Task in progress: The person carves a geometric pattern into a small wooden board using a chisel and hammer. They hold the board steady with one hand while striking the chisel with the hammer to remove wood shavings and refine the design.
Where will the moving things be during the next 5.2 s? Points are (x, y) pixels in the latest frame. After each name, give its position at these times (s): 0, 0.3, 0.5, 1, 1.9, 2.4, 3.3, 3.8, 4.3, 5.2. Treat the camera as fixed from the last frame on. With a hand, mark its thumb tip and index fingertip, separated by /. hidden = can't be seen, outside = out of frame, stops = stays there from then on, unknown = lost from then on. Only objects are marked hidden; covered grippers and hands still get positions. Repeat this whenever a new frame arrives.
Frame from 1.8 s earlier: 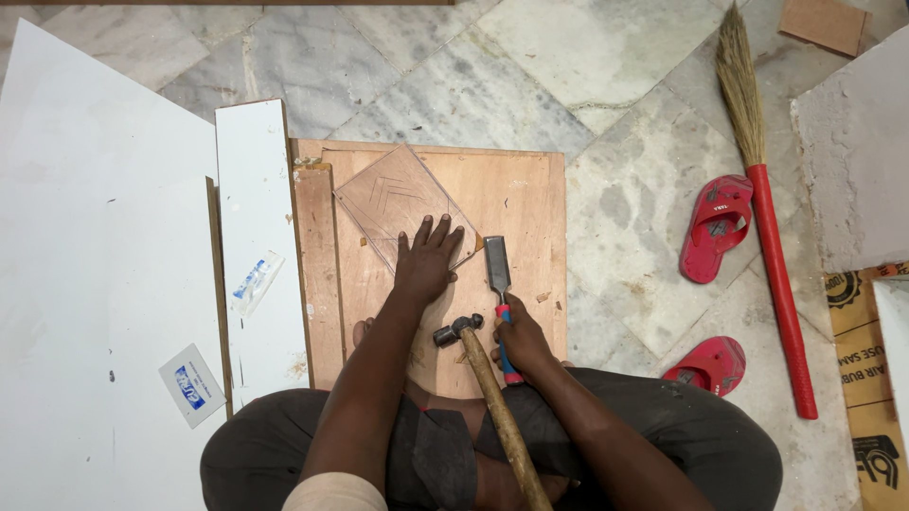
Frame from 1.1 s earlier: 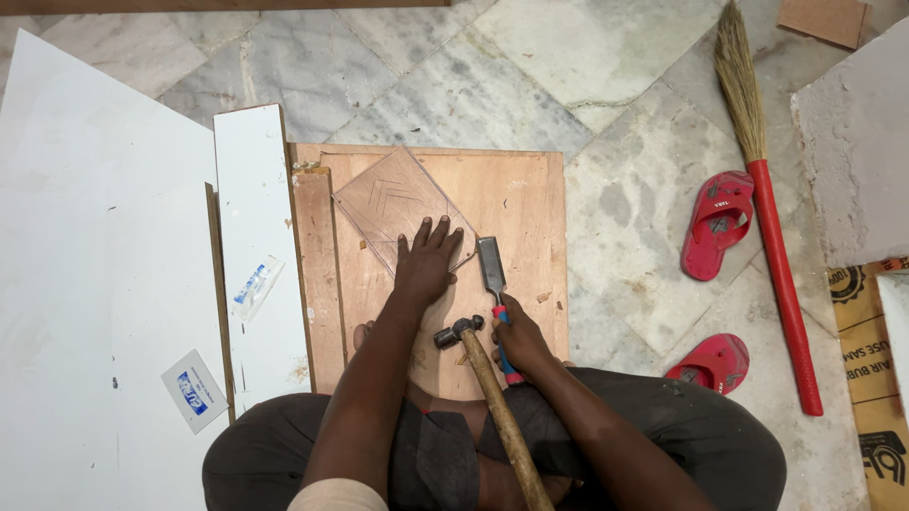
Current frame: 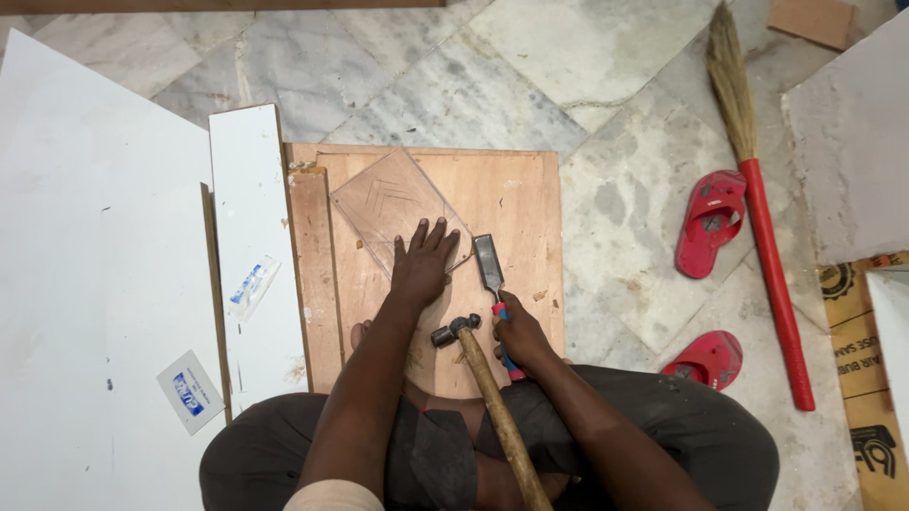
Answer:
chisel with blue and red handle: (498, 307) (497, 304) (498, 302) (503, 300) (563, 242) (564, 267) (539, 236) (549, 234) (555, 244) (587, 192)
small wooden board with geometric pattern: (401, 217) (401, 216) (401, 216) (405, 216) (409, 219) (418, 203) (382, 212) (367, 219) (412, 252) (403, 279)
left hand: (447, 279)/(456, 231) (446, 280)/(456, 232) (445, 280)/(456, 233) (446, 282)/(456, 234) (452, 281)/(447, 232) (431, 269)/(443, 230) (416, 215)/(431, 202) (402, 213)/(405, 216) (416, 245)/(416, 233) (432, 267)/(410, 248)
right hand: (495, 321)/(499, 292) (495, 318)/(499, 291) (493, 315)/(499, 287) (496, 309)/(501, 284) (601, 255)/(611, 240) (590, 290)/(593, 271) (565, 236)/(584, 205) (574, 222)/(593, 193) (559, 241)/(565, 217) (600, 143)/(605, 163)

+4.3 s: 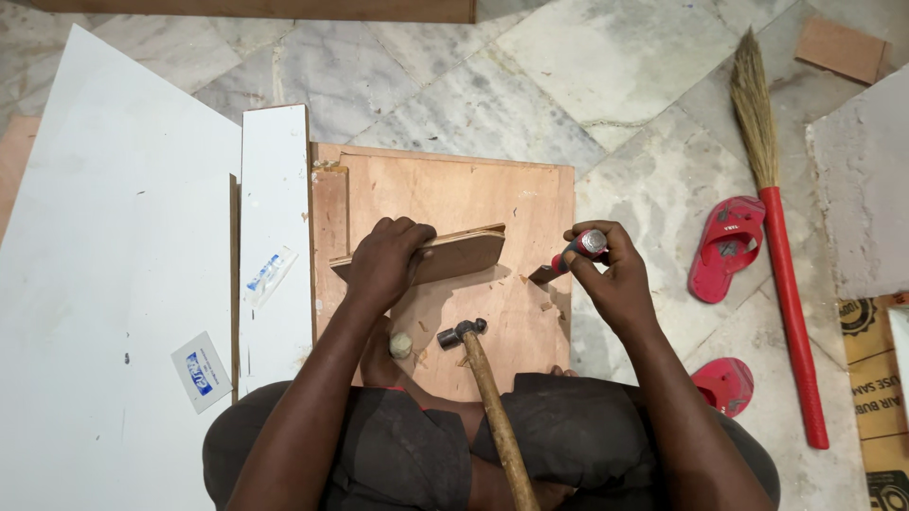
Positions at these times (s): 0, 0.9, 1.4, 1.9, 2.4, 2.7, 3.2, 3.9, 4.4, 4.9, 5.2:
chisel with blue and red handle: (565, 260) (599, 211) (592, 214) (616, 215) (613, 212) (590, 218) (604, 219) (593, 224) (606, 224) (620, 222) (603, 226)
small wooden board with geometric pattern: (423, 257) (414, 282) (418, 284) stops
left hand: (429, 250)/(429, 238) (443, 273)/(423, 253) (445, 276)/(425, 256) (447, 278)/(426, 260) stops
right hand: (569, 257)/(577, 233) (615, 163)/(620, 183) (603, 175)/(611, 195) (635, 176)/(643, 197) (624, 174)/(634, 194) (595, 175)/(604, 190) (610, 181)/(620, 198) (602, 183)/(613, 201) (615, 184)/(626, 202) (629, 186)/(638, 204) (609, 186)/(619, 200)

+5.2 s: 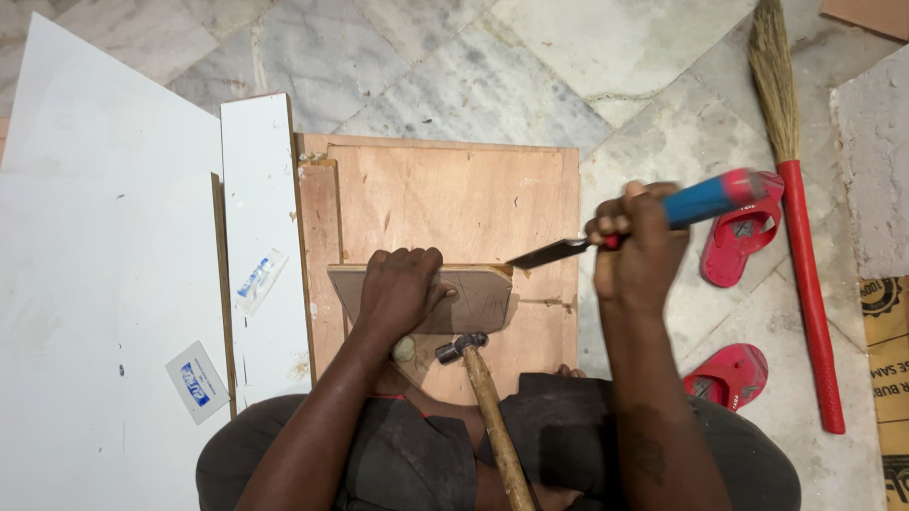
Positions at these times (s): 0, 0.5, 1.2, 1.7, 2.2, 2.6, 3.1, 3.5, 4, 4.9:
chisel with blue and red handle: (625, 233) (652, 231) (619, 234) (644, 235) (607, 237) (601, 239) (629, 236) (634, 239) (599, 249) (636, 242)
right hand: (632, 188)/(643, 202) (660, 191)/(671, 209) (626, 187)/(639, 203) (643, 191)/(657, 210) (615, 193)/(629, 208) (609, 195)/(616, 208) (638, 193)/(650, 208) (634, 198)/(649, 216) (607, 206)/(619, 216) (637, 200)/(647, 216)

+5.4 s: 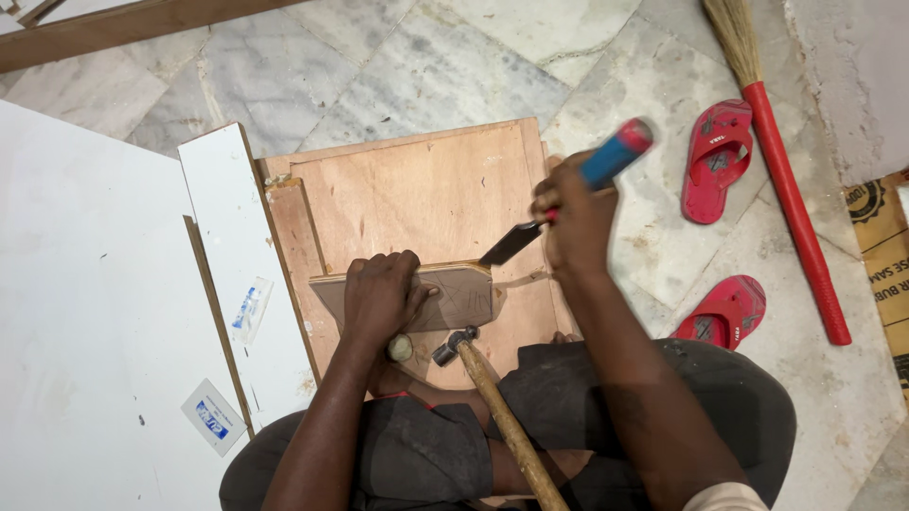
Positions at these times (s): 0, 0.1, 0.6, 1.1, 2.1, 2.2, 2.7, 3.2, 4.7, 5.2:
chisel with blue and red handle: (561, 207) (561, 206) (569, 204) (554, 207) (594, 190) (583, 195) (568, 205) (559, 208) (565, 206) (587, 199)
right hand: (556, 157)/(573, 172) (556, 158)/(570, 172) (563, 154)/(577, 170) (543, 159)/(559, 175) (591, 135)/(609, 161) (579, 141)/(596, 164) (551, 157)/(566, 171) (551, 155)/(567, 169) (564, 158)/(578, 166) (572, 155)/(591, 172)

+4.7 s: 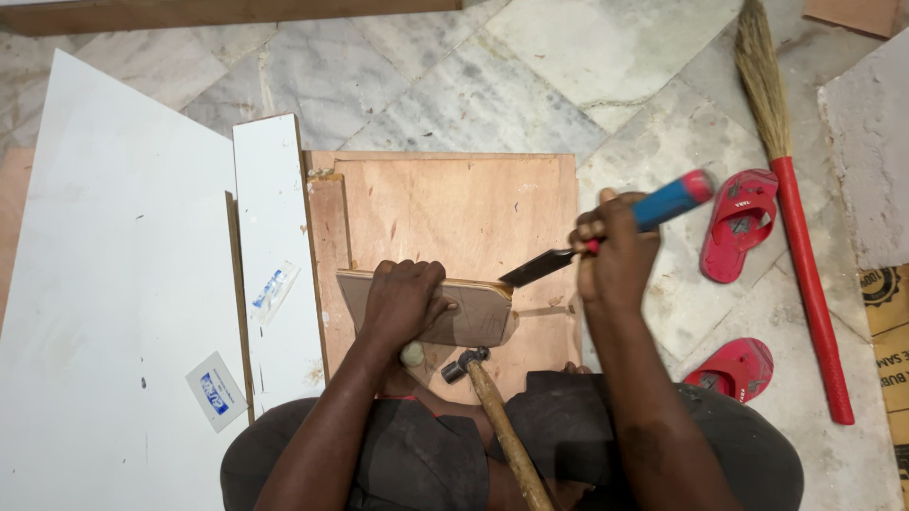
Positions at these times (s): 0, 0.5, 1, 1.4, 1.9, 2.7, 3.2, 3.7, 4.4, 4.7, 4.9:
chisel with blue and red handle: (602, 238) (625, 234) (586, 242) (590, 240) (625, 229) (621, 226) (575, 239) (590, 244) (589, 262) (611, 276) (609, 269)
small wooden board with geometric pattern: (426, 308) (426, 307) (425, 307) (424, 306) (425, 304) (425, 301) (424, 302) (425, 299) (424, 298) (426, 271) (418, 225)
left hand: (452, 303)/(436, 285) (453, 303)/(435, 283) (453, 300)/(436, 280) (455, 302)/(434, 283) (451, 298)/(434, 279) (449, 297)/(437, 277) (449, 300)/(433, 279) (449, 293)/(435, 277) (452, 286)/(437, 267) (435, 258)/(414, 246) (382, 228)/(368, 221)
right hand: (608, 193)/(620, 203) (618, 191)/(633, 210) (590, 198)/(600, 211) (592, 194)/(605, 205) (631, 187)/(645, 204) (615, 177)/(626, 196) (568, 195)/(579, 211) (581, 214)/(598, 218) (592, 232)/(606, 244) (608, 248)/(619, 252) (605, 244)/(612, 246)

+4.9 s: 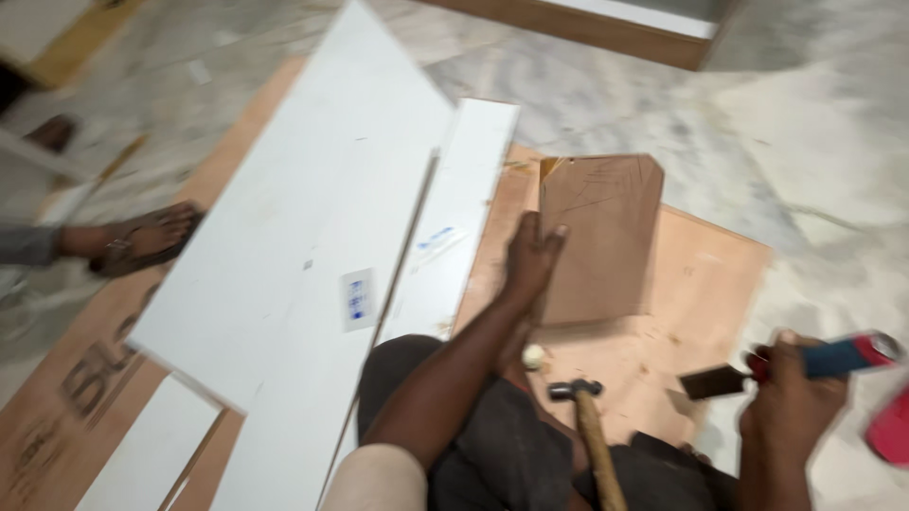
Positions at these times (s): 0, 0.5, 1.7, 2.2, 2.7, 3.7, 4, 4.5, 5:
chisel with blue and red handle: (774, 366) (747, 360) (690, 333) (696, 329) (691, 326) (790, 332) (792, 332) (770, 326) (734, 320)
small wooden board with geometric pattern: (596, 238) (589, 276) (586, 280) (586, 280) (582, 267) (616, 317) (622, 305) (576, 253) (586, 274)
left hand: (564, 227)/(550, 216) (568, 274)/(522, 261) (652, 332)/(645, 291) (657, 337)/(658, 279) (576, 282)/(571, 232) (588, 359)/(633, 300) (601, 348)/(630, 281) (570, 287)/(550, 242) (557, 330)/(563, 292)
right hand: (782, 340)/(789, 345) (766, 331)/(751, 336) (685, 315)/(688, 320) (685, 311)/(685, 317) (673, 317)/(677, 320) (779, 308)/(782, 312) (781, 310)/(785, 313) (758, 303)/(758, 308) (722, 312)/(733, 306)

